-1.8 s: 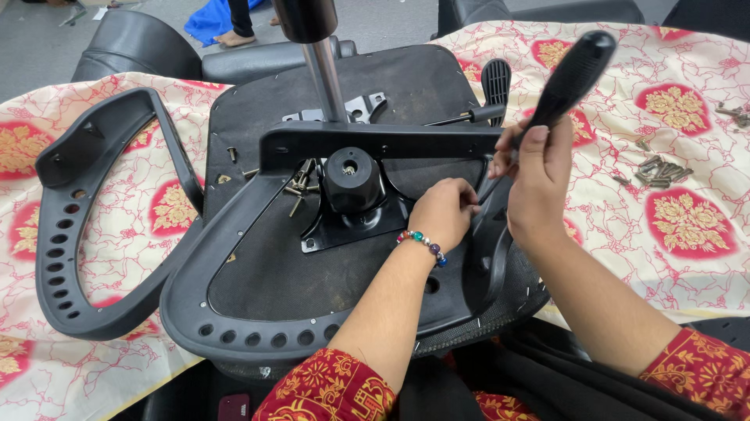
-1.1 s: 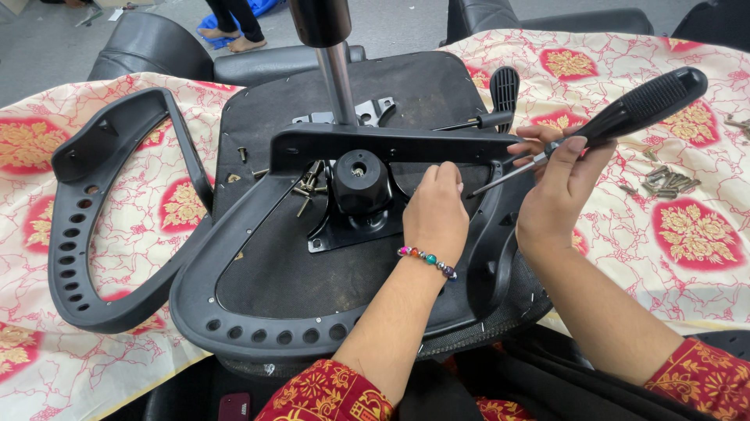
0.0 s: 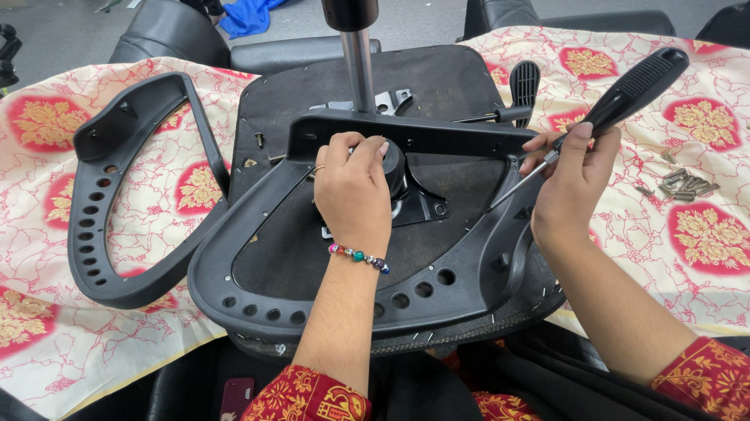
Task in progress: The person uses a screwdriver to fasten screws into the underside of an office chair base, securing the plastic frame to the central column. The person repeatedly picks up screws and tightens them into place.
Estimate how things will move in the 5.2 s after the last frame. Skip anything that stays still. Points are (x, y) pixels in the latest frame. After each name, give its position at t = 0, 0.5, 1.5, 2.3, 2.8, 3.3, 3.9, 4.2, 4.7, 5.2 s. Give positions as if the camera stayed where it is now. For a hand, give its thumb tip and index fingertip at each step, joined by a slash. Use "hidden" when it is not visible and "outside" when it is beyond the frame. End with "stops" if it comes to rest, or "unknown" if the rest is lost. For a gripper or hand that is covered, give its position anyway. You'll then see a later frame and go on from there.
black-handled screwdriver: (589, 126) (590, 127) (583, 126) (584, 133) (633, 160) (615, 166) (543, 191) (552, 188) (535, 197) (545, 195)
black plastic armrest frame: (412, 136) (412, 136) (415, 135) (416, 132) (427, 135) (429, 141) (425, 147) stops
left hand: (380, 144)/(381, 143) (377, 145)/(376, 144) (463, 257)/(447, 253) (478, 242)/(467, 247) (505, 226)/(481, 234) (471, 258)/(468, 241) (458, 252)/(447, 253) (452, 251)/(451, 253) stops
right hand: (587, 122)/(577, 123) (588, 123)/(577, 126) (581, 122)/(569, 133) (586, 128)/(566, 144) (629, 155)/(621, 152) (604, 161)/(598, 164) (520, 204)/(531, 179) (534, 196)/(534, 181) (509, 214)/(516, 196) (517, 212)/(525, 195)

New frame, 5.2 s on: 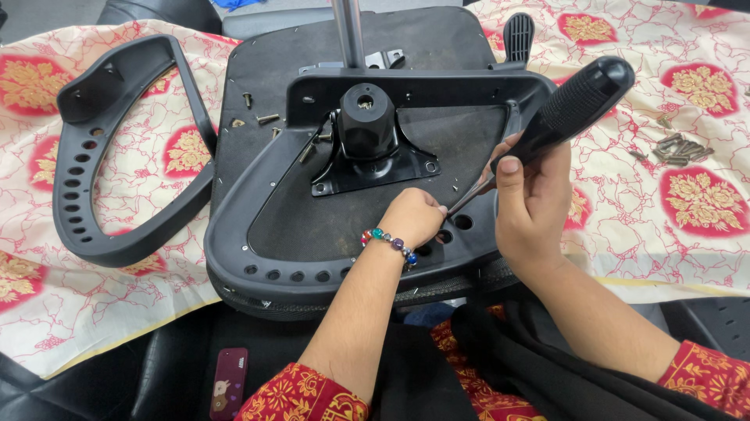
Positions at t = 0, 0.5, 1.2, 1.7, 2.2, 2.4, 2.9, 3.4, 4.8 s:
black-handled screwdriver: (534, 137) (517, 142) (518, 145) (503, 140) (510, 154) (501, 152) (508, 149) (490, 132) (535, 118)
right hand: (506, 156)/(515, 140) (482, 166)/(502, 144) (479, 169)/(500, 149) (463, 169)/(491, 137) (459, 167)/(488, 159) (452, 166)/(484, 159) (461, 162)/(485, 157) (456, 160)/(472, 142) (518, 131)/(513, 120)

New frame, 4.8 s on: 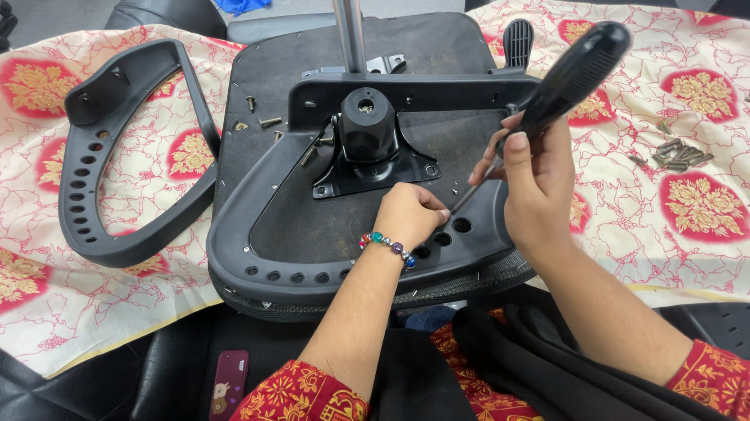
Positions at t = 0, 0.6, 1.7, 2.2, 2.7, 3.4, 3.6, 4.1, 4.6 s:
black-handled screwdriver: (533, 120) (519, 126) (481, 134) (492, 128) (492, 129) (481, 121) (482, 129) stops
left hand: (447, 216)/(444, 210) (444, 213)/(443, 212) (460, 232)/(442, 224) (461, 228)/(439, 234) (460, 228)/(438, 234) stops
right hand: (516, 134)/(511, 123) (495, 142)/(496, 130) (472, 166)/(451, 161) (489, 142)/(462, 154) (483, 147)/(469, 136) (495, 122)/(461, 136) (497, 126)/(462, 160) (497, 141)/(461, 146) (491, 142)/(458, 146)

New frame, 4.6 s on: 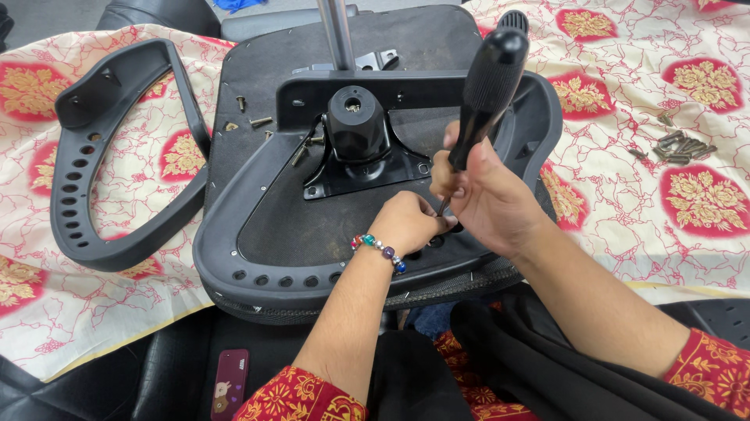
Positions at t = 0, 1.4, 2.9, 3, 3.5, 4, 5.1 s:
right hand: (482, 144)/(450, 147) (476, 131)/(444, 167) (491, 121)/(450, 168) (497, 118)/(446, 167) (485, 125)/(439, 158) (487, 124)/(450, 147) (470, 130)/(436, 144)

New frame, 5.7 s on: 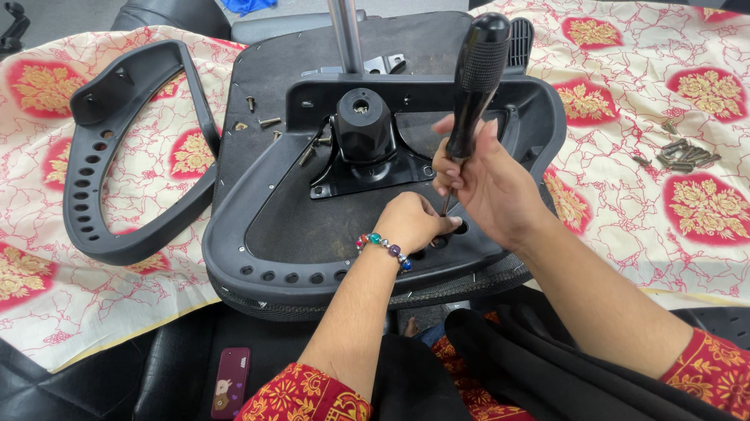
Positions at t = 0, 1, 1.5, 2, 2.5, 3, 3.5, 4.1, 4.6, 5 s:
black-handled screwdriver: (465, 123) (518, 102) (512, 105) (507, 107) (507, 134) (508, 133) (505, 130) (503, 131) (504, 133) (509, 130)
left hand: (460, 227)/(431, 236) (456, 224)/(436, 226) (447, 217)/(439, 214) (435, 213)/(434, 211) (404, 162)/(395, 168) (352, 81)/(350, 86) (356, 95)/(354, 93) (357, 98)/(352, 92) (347, 107)/(346, 92) (377, 238)/(364, 241)
right hand: (492, 121)/(442, 136) (497, 104)/(484, 113) (491, 104)/(474, 120) (483, 107)/(472, 121) (485, 129)/(476, 135) (479, 131)/(473, 135) (473, 131)/(468, 135) (472, 132)/(467, 136) (473, 133)/(468, 137) (479, 130)/(475, 135)

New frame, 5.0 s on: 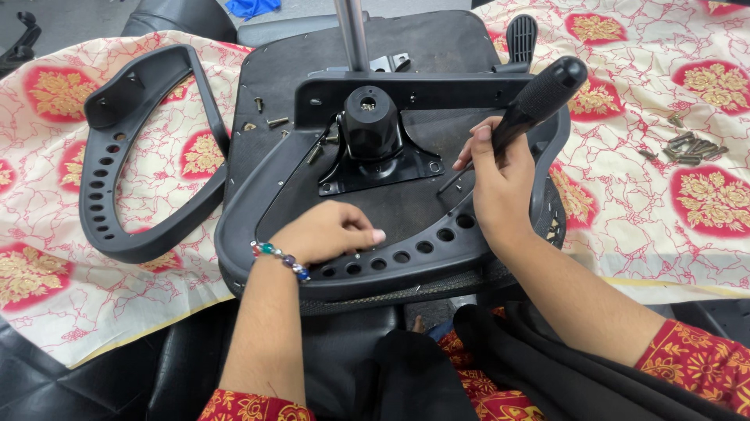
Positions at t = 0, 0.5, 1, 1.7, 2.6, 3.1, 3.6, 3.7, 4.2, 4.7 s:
black-handled screwdriver: (511, 126) (507, 125) (531, 118) (585, 130) (590, 62) (583, 33) (504, 132) (507, 136) (534, 129) (521, 119)
black plastic armrest frame: (415, 90) (417, 95) (418, 94) (417, 91) (391, 57) (386, 67) (389, 67) (387, 69) (385, 72) (388, 63)
left hand: (382, 237)/(369, 240) (410, 251)/(394, 255) (410, 247)/(394, 256) (443, 266)/(408, 254) (497, 231)/(447, 231) (482, 204)/(458, 226) (465, 209)/(468, 220) (449, 219)/(452, 225) (430, 247)/(445, 236) (434, 234)/(440, 231)
right hand: (480, 128)/(477, 132) (475, 129)/(471, 131) (497, 118)/(496, 120) (542, 131)/(568, 148) (543, 70)/(572, 68) (561, 37)/(578, 64) (507, 119)/(484, 140) (512, 120)/(489, 140) (508, 124)/(517, 127) (480, 136)/(508, 114)

